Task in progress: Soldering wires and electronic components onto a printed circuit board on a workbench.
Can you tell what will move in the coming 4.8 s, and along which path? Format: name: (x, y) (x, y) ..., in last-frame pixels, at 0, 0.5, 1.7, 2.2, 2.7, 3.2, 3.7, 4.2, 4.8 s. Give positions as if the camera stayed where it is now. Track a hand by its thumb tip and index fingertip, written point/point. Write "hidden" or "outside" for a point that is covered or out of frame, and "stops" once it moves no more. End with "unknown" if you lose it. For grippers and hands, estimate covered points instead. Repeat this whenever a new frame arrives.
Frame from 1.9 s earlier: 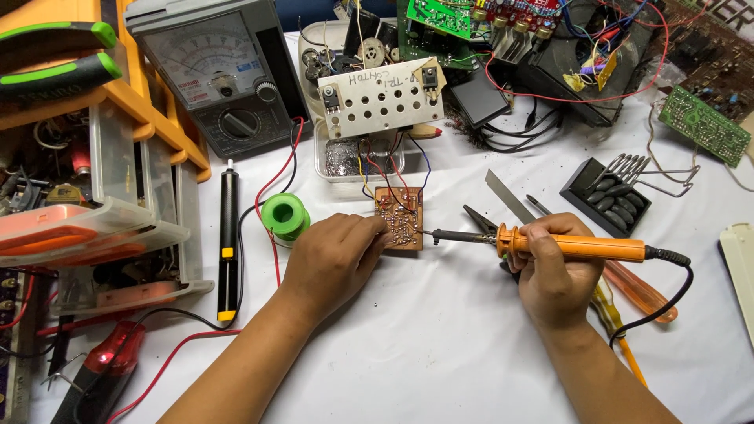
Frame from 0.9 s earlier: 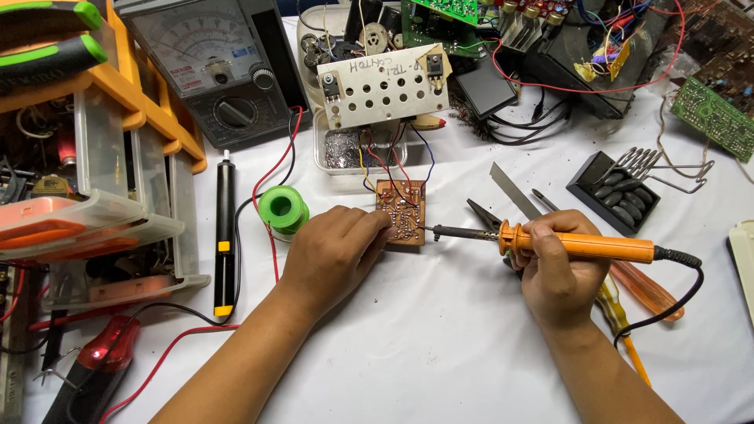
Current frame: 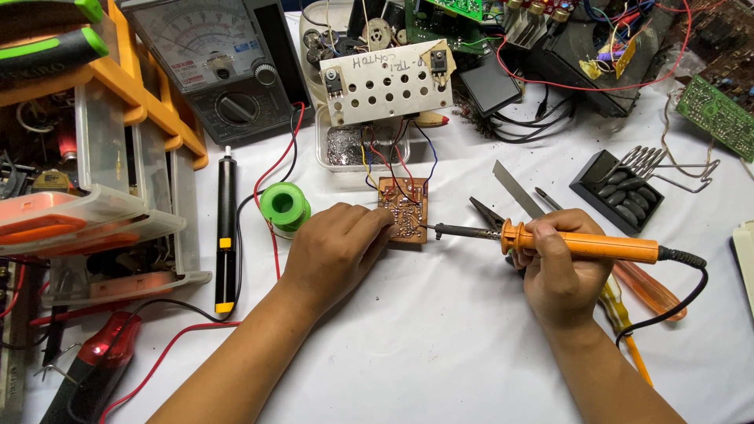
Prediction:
orange soldering iron: (538, 240) (539, 241) (539, 239) (539, 239) (538, 238) (540, 239) (550, 233) (550, 231) (539, 234)
right hand: (543, 226)/(533, 235) (539, 226)/(531, 234) (542, 226)/(532, 232) (542, 226)/(532, 232) (541, 224)/(528, 228) (547, 225)/(534, 229) (557, 218)/(546, 224) (559, 214)/(550, 218) (543, 221)/(534, 224)

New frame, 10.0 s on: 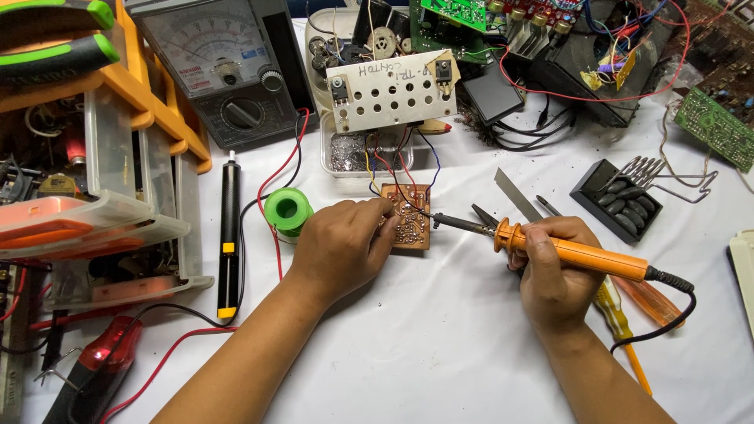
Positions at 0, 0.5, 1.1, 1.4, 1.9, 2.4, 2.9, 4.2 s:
right hand: (536, 232)/(527, 234) (538, 233)/(529, 235) (538, 231)/(529, 236) (537, 230)/(528, 235) (537, 232)/(529, 236) (547, 235)/(538, 240) (549, 235)/(540, 240) (552, 228)/(541, 231)

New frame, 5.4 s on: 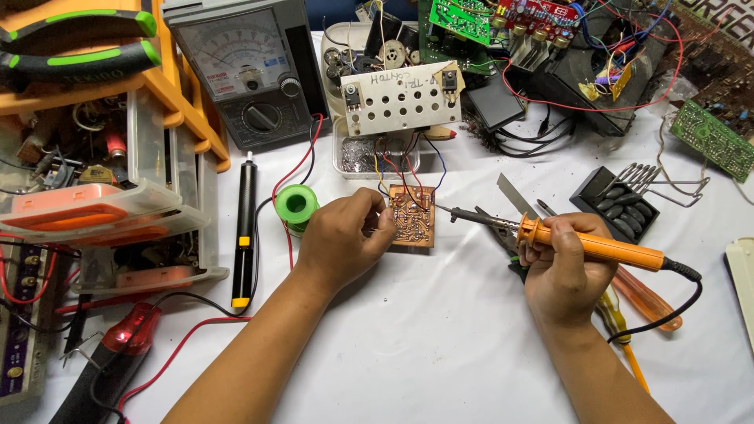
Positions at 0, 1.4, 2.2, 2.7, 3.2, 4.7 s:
orange soldering iron: (550, 237) (562, 229) (554, 232) (545, 232) (539, 236) (532, 242)
left hand: (387, 211)/(379, 214) (388, 205)/(381, 209) (402, 213)/(402, 209) (409, 218)/(410, 213) stops
right hand: (560, 221)/(550, 226) (581, 214)/(558, 215) (567, 217)/(551, 218) (555, 217)/(540, 220) (544, 221)/(531, 226) (539, 228)/(526, 229)

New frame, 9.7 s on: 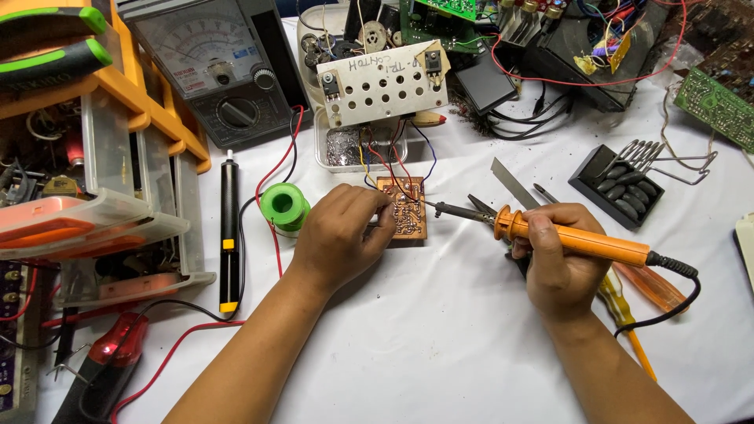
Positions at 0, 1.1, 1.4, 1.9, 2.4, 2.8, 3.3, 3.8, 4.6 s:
orange soldering iron: (533, 231) (556, 228) (563, 230) outside outside outside outside outside outside
thin solder wire: hidden (365, 229) (354, 232) (380, 244) (363, 240) stops
left hand: (387, 205)/(389, 203) (382, 206)/(375, 209) (367, 209)/(367, 210) (361, 238)/(362, 245) (350, 257)/(356, 261) (343, 254)/(348, 253) stops
right hand: (541, 219)/(528, 219) (562, 212)/(553, 221) (569, 216)/(559, 221) (740, 226)/(735, 231) outside outside outside outside outside

